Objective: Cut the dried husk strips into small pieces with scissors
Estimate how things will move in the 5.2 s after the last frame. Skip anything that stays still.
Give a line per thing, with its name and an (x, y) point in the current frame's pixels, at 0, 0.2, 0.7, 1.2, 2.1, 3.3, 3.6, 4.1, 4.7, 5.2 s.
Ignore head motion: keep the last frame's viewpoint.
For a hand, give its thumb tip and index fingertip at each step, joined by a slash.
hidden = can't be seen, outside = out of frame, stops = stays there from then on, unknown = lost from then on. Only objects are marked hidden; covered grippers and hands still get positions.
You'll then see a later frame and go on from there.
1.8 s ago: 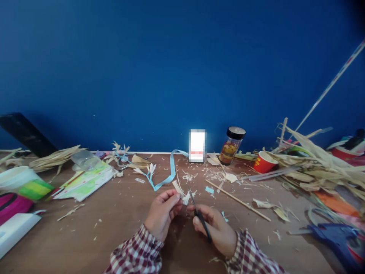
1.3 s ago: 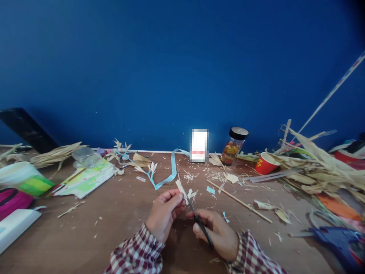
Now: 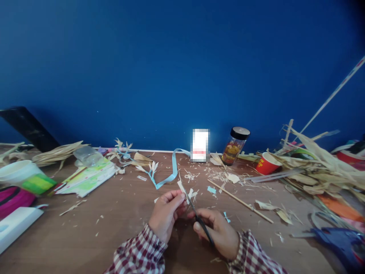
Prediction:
pale dried husk strip: (182, 190) (182, 190) (183, 190) (182, 190) (182, 190) (184, 192) (184, 192) (186, 194) stops
left hand: (187, 195)/(184, 194) (187, 195)/(184, 194) (187, 195)/(184, 195) (186, 195)/(184, 195) (184, 192)/(182, 194) (187, 195)/(186, 199) (187, 195)/(186, 198) (188, 197)/(187, 199) stops

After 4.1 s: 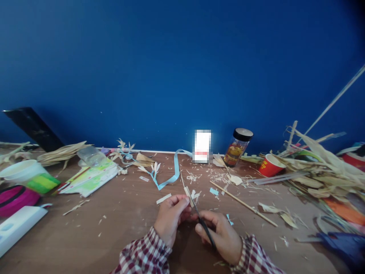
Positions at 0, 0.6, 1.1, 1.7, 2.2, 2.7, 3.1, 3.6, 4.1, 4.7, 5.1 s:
black-handled scissors: (200, 218) (200, 218) (200, 218) (208, 207) (211, 204) (209, 206) (209, 207) (209, 208) (209, 208) (210, 207) (212, 206)
pale dried husk strip: (164, 199) (164, 199) (164, 199) (164, 199) (167, 201) (169, 202) (173, 201) (212, 209) (210, 210) (212, 199) (212, 198)
left hand: (191, 198)/(190, 201) (193, 200)/(191, 202) (192, 200)/(191, 203) (190, 197)/(187, 199) (185, 192)/(186, 192) (162, 199)/(162, 199) (165, 198)/(162, 201) (197, 203)/(194, 198) (197, 204)/(194, 204) (200, 206)/(199, 206) (199, 207)/(196, 200)
right hand: (196, 228)/(191, 222) (196, 226)/(191, 222) (196, 225)/(192, 221) (204, 210)/(198, 206) (207, 205)/(201, 202) (206, 207)/(200, 203) (205, 208)/(199, 204) (205, 210)/(198, 205) (203, 213)/(199, 207) (203, 211)/(200, 205) (202, 215)/(203, 199)

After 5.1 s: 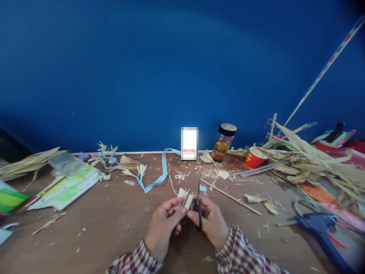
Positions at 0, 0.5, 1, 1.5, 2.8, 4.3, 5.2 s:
black-handled scissors: (198, 204) (197, 205) (197, 205) (198, 206) (185, 220) stops
pale dried husk strip: (189, 202) (189, 202) (185, 203) (186, 205) (169, 193) stops
left hand: (186, 207)/(184, 200) (186, 208)/(185, 200) (186, 209)/(185, 211) (183, 204)/(184, 213) (174, 199)/(172, 197) stops
right hand: (188, 215)/(190, 198) (187, 219)/(189, 202) (186, 217)/(189, 202) (186, 217)/(189, 202) (185, 231)/(180, 226) (184, 228)/(179, 226) (183, 227)/(181, 226)

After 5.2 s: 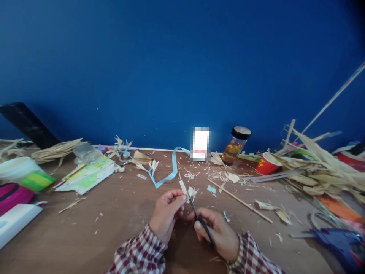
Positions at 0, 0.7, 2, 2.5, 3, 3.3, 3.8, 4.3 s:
pale dried husk strip: (184, 189) (184, 190) (185, 195) (185, 195) (184, 197) (186, 199) (188, 201) (189, 201)

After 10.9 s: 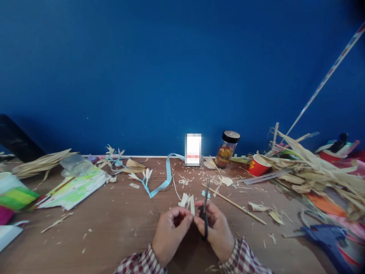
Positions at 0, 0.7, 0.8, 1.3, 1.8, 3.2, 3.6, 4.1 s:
black-handled scissors: (205, 212) (201, 215) (201, 215) (193, 222) (192, 225) stops
pale dried husk strip: (192, 206) (181, 196) (177, 194) (175, 193) (177, 193) (176, 195) stops
left hand: (192, 215)/(192, 220) (183, 205)/(182, 209) (180, 203)/(180, 206) (177, 200)/(177, 204) (179, 202)/(179, 205) stops
right hand: (192, 221)/(195, 206) (191, 220)/(191, 207) (191, 219)/(190, 207) (190, 229)/(185, 223) (189, 232)/(183, 228) stops

